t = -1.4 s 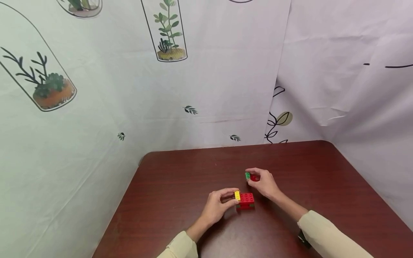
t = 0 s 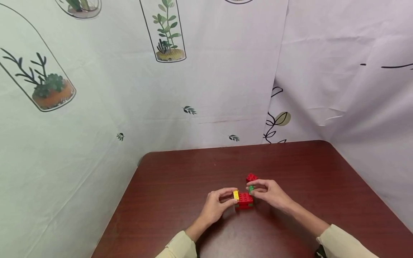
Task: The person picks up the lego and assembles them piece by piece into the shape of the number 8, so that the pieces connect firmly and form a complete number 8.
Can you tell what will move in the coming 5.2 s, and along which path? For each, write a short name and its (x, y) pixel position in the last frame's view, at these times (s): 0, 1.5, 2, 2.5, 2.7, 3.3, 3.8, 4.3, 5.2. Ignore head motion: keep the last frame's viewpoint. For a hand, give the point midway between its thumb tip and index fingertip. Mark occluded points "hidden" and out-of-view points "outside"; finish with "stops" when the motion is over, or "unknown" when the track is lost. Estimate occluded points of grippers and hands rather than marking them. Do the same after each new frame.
left hand: (236, 198) (235, 198) (236, 198) (237, 199) (237, 198) (238, 179) (247, 177) (251, 179) (245, 185)
right hand: (247, 191) (246, 199) (246, 200) (246, 201) stops

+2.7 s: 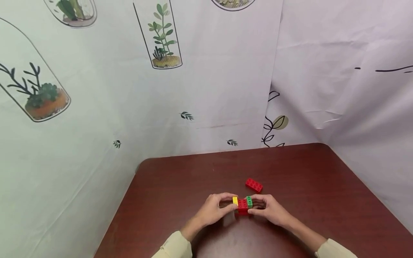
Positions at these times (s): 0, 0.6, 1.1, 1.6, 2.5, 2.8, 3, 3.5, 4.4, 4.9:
long red lego brick: (254, 186) (254, 186) (254, 186) (255, 186) (251, 191) (245, 191) (242, 190) (242, 193) (243, 199) (242, 199)
left hand: (236, 203) (236, 184) (246, 182) (250, 184) (244, 190) (237, 190) (235, 189) (234, 193) (235, 201) (235, 201)

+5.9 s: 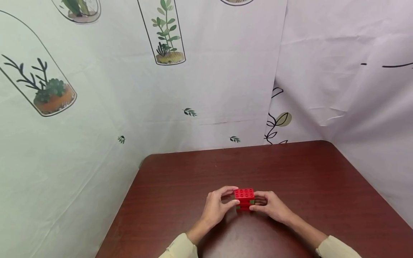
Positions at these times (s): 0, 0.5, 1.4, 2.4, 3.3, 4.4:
right hand: (246, 205) (246, 205) (246, 194) (246, 196) (250, 201) (249, 200)

